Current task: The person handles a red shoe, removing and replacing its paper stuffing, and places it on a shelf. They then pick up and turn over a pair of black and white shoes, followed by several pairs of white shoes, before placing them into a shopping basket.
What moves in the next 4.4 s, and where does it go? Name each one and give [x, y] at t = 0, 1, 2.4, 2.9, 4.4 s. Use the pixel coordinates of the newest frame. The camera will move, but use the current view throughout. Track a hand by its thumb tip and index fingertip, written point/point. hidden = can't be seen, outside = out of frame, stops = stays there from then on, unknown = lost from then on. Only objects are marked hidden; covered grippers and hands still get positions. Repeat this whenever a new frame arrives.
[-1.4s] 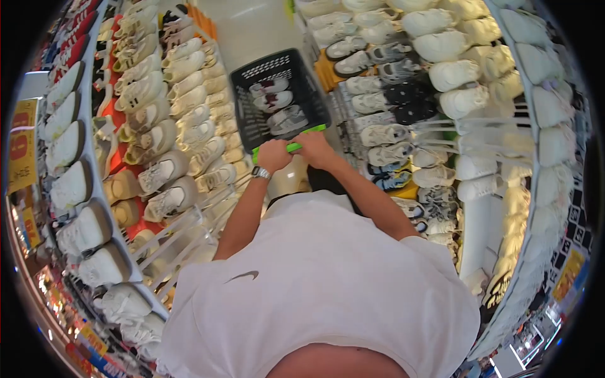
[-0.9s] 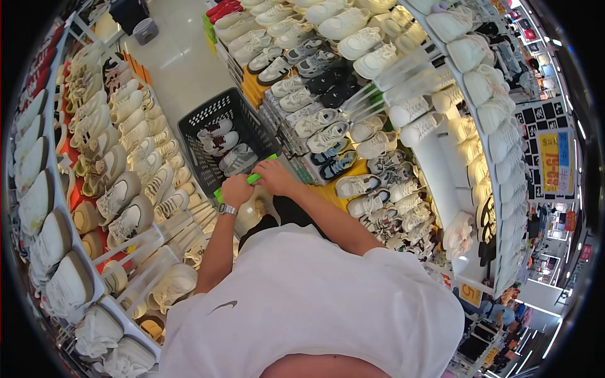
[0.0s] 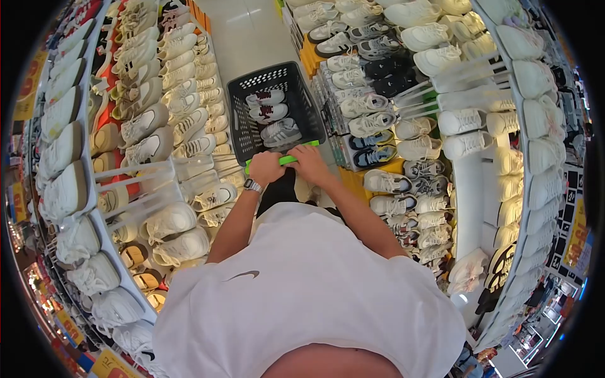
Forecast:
black shopping basket with green handle: [274, 112] [262, 81] [256, 76] stops
white lace-up sneaker: [425, 37] [425, 37] [411, 41] [405, 90] [467, 173]
white lace-up sneaker: [438, 60] [438, 60] [425, 67] [414, 123] [472, 197]
left hand: [284, 164]/[279, 161] [271, 101]/[258, 99] [395, 43]/[393, 47] [382, 91]/[382, 94] [463, 178]/[459, 179]
right hand: [289, 165]/[290, 156] [392, 80]/[390, 80] [411, 73]/[406, 79] [391, 132]/[389, 136] [466, 209]/[459, 204]

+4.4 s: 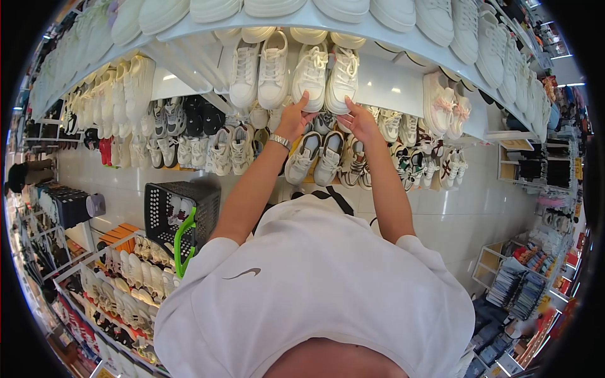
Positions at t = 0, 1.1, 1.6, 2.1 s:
left hand: [306, 93]/[311, 94] [304, 95]/[308, 95] [303, 95]/[307, 95] [268, 159]/[269, 153]
right hand: [349, 98]/[344, 100] [351, 101]/[339, 105] [351, 100]/[340, 105] [328, 134]/[321, 139]

